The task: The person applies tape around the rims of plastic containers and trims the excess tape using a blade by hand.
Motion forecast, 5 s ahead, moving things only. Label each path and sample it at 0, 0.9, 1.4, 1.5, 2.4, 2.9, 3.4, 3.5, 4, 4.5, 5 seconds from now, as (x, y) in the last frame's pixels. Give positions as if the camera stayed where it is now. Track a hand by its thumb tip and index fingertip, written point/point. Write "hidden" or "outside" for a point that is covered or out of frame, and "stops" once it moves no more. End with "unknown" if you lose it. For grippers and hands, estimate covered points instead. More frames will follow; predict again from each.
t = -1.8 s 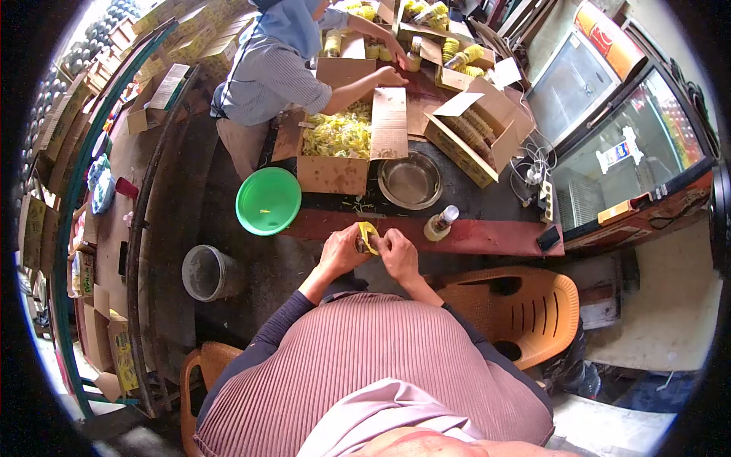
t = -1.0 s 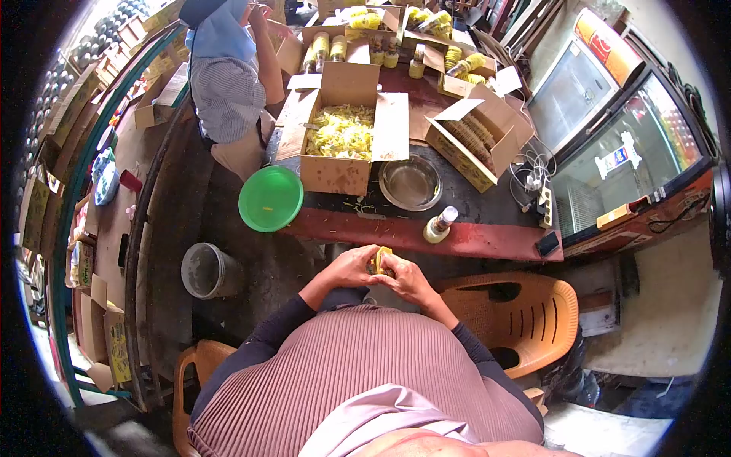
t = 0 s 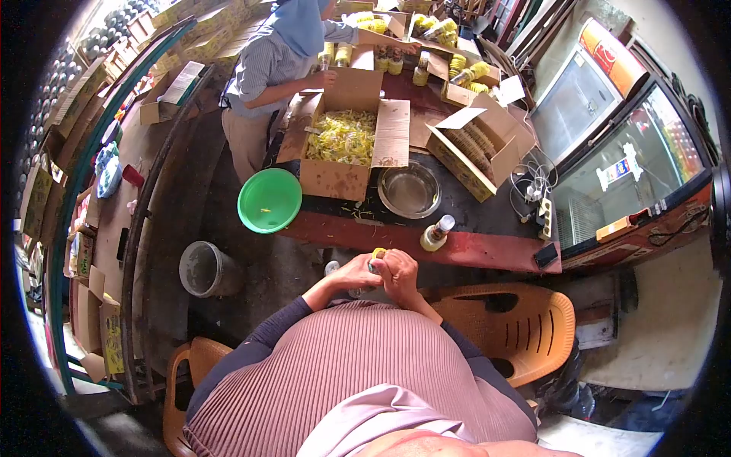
clear plastic cup with yellow rim: (376, 262) (340, 193) (328, 179) (326, 175) (342, 159) (345, 155) (332, 159) (328, 162) (327, 164) (346, 175) (355, 178)
left hand: (385, 278)/(386, 264) (345, 204)/(340, 187) (327, 185)/(328, 174) (326, 182)/(328, 172) (348, 166)/(342, 151) (349, 158)/(336, 144) (340, 166)/(324, 147) (339, 167)/(322, 148) (337, 172)/(325, 154) (360, 184)/(346, 168) (364, 191)/(361, 179)
right hand: (374, 257)/(382, 262) (339, 183)/(357, 179) (328, 172)/(341, 169) (328, 167)/(337, 166) (350, 133)/(346, 138) (364, 133)/(357, 139) (358, 127)/(354, 131) (354, 130)/(353, 134) (346, 133)/(350, 122) (347, 167)/(357, 164) (354, 170)/(361, 172)

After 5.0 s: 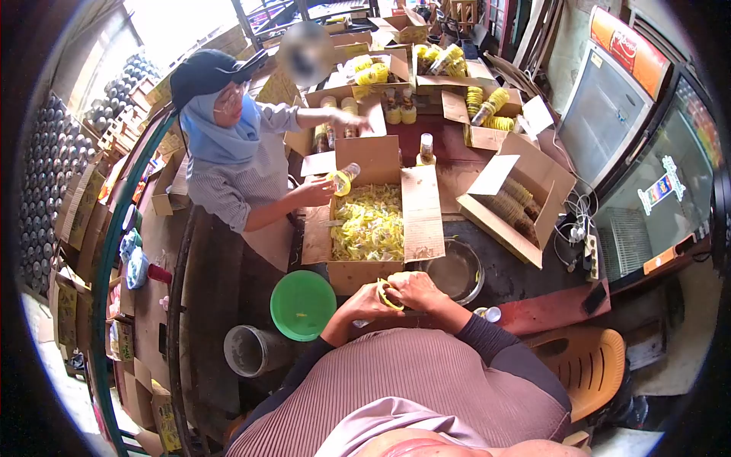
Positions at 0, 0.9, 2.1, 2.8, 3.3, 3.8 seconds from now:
clear plastic cup with yellow rim: (388, 295) (377, 291) (370, 288) (370, 292) (346, 294) (354, 300)
left hand: (400, 313)/(395, 294) (385, 307)/(376, 287) (388, 302)/(375, 283) (376, 301)/(363, 279) (360, 300)/(344, 285) (366, 305)/(351, 292)
right hand: (386, 287)/(394, 283) (377, 279)/(388, 285) (402, 260)/(399, 272) (379, 291)/(379, 289) (409, 312)/(411, 305) (406, 314)/(404, 307)

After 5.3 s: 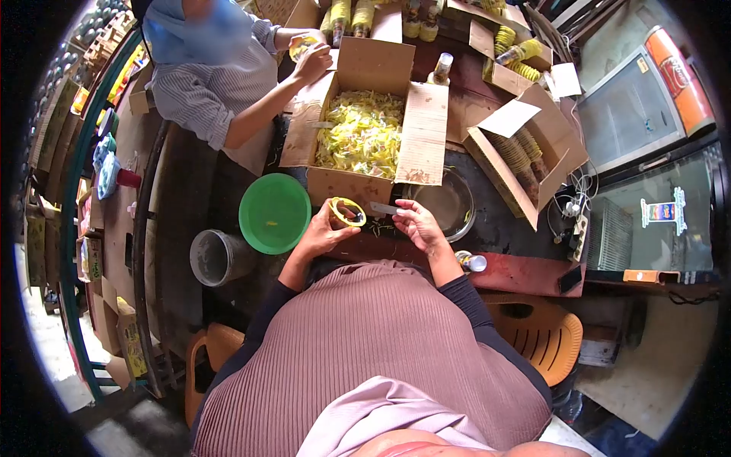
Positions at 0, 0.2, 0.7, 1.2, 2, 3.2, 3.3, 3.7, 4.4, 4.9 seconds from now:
clear plastic cup with yellow rim: (346, 214) (356, 213) (363, 219) (379, 231) (356, 194) (364, 189) (363, 185) (363, 181) (365, 172) (358, 176)
small metal blade: (384, 209) (383, 207) (383, 210) (388, 205) (402, 189) (390, 189) (389, 184) (386, 178) (383, 170) (379, 167)
left hand: (355, 226)/(346, 202) (365, 226)/(363, 200) (368, 237)/(367, 209) (375, 242)/(384, 210) (361, 209)/(345, 176) (375, 198)/(372, 180) (374, 193)/(371, 175) (370, 193)/(370, 169) (370, 183)/(370, 155) (364, 181)/(366, 164)
right hand: (400, 206)/(399, 200) (399, 208)/(395, 202) (392, 206)/(392, 196) (401, 194)/(383, 200) (403, 195)/(404, 187) (395, 198)/(390, 184) (395, 193)/(390, 180) (395, 186)/(391, 176) (392, 178)/(389, 173) (388, 171)/(387, 164)

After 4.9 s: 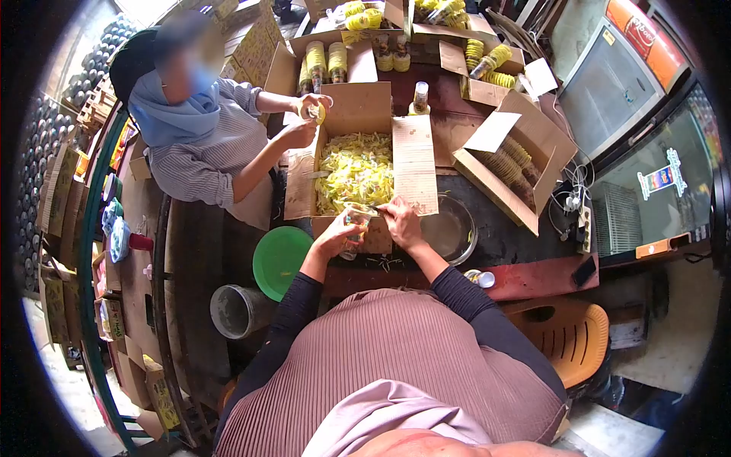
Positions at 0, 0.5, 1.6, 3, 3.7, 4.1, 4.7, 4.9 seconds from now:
clear plastic cup with yellow rim: (358, 219) (359, 220) (341, 231) (352, 222) (349, 220) (352, 222) stops
left hand: (363, 224)/(363, 207) (364, 233)/(363, 206) (350, 246)/(339, 210) (367, 225)/(349, 213) (366, 229)/(350, 206) (369, 227)/(349, 202) (376, 233)/(355, 201) (373, 233)/(354, 203)
right hand: (384, 210)/(382, 204) (389, 215)/(385, 205) (378, 204)/(379, 186) (373, 221)/(376, 221) (390, 209)/(394, 208) (380, 225)/(385, 226) (392, 213)/(396, 212) (389, 221)/(393, 220)

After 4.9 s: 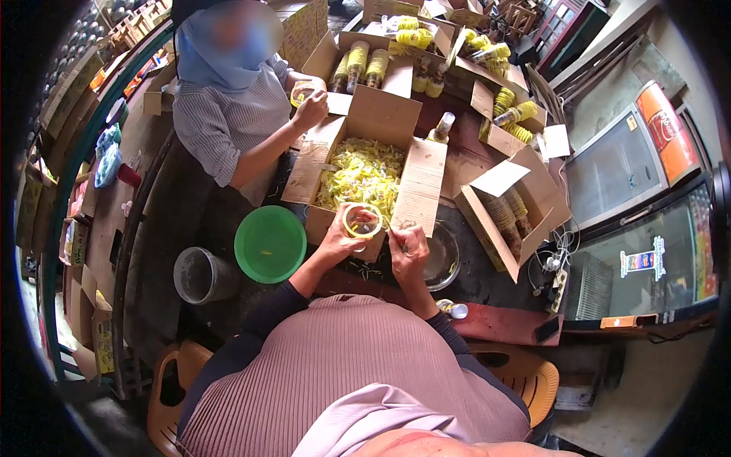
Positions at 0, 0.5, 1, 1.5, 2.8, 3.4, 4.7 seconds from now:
clear plastic cup with yellow rim: (362, 222) (371, 231) (356, 222) (348, 230) (347, 230) (355, 218) (427, 269)
small metal blade: (388, 226) (394, 225) (396, 218) (364, 278) hidden hidden (373, 272)
left hand: (373, 237)/(364, 204) (382, 247)/(375, 214) (370, 236)/(360, 206) (354, 245)/(351, 212) (359, 230)/(346, 213) (357, 210)/(347, 198) (347, 258)/(345, 250)
right hand: (392, 231)/(396, 230) (392, 224)/(395, 220) (396, 226)/(400, 221) (366, 275)/(372, 270) (371, 242)/(370, 245) (367, 238)/(366, 216) (427, 278)/(442, 269)

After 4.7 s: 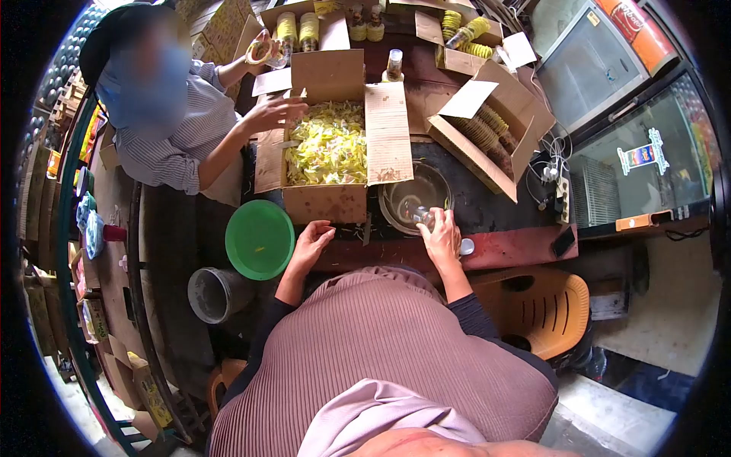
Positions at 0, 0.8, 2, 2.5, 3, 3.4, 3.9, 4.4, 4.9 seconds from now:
clear plastic cup with yellow rim: (418, 214) (490, 229) hidden hidden hidden hidden hidden hidden hidden
stack of yellow-rimmed plastic cups: (464, 247) (464, 247) (447, 248) (472, 234) (478, 232) stops
left hand: (332, 228)/(329, 220) (330, 229)/(328, 222) (330, 231)/(326, 223) (326, 233)/(323, 227) (324, 236)/(320, 229) (326, 235)/(322, 229) (302, 227)/(315, 226) (281, 202)/(312, 183) (296, 161)/(316, 153)
right hand: (420, 222)/(433, 209) (502, 233)/(508, 218) (450, 222)/(465, 207) (482, 230)/(493, 224) (482, 225)/(496, 219) (484, 217)/(509, 203) (410, 222)/(413, 212) (325, 250)/(320, 241) (340, 172)/(334, 170)

